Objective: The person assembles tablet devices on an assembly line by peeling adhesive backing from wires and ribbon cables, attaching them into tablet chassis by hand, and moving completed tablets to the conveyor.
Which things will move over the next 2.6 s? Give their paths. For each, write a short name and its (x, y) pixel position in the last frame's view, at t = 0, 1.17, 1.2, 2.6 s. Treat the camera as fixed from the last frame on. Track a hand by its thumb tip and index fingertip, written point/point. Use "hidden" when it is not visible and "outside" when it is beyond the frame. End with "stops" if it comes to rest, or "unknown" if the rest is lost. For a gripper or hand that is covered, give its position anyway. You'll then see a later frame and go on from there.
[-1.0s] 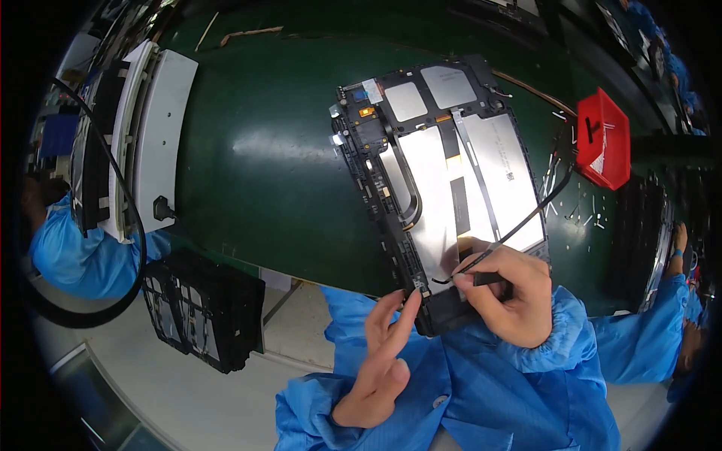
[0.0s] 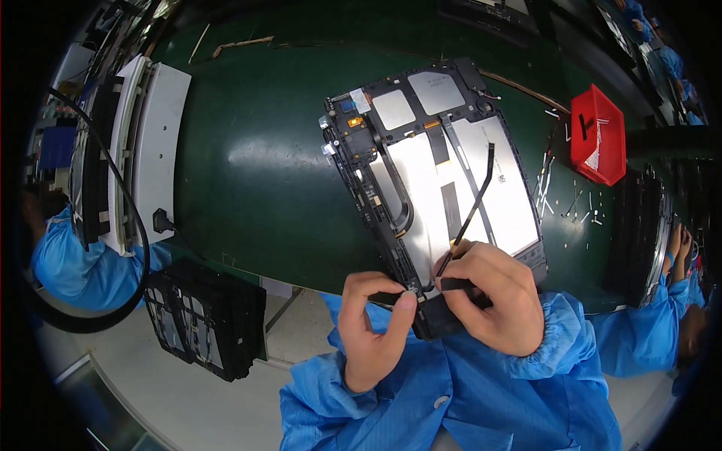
thin black ribbon cable: (473, 211) (473, 221) (469, 221) (419, 223)
right hand: (452, 292)/(449, 272) (445, 300)/(447, 283) (445, 300)/(447, 282) (442, 300)/(435, 280)

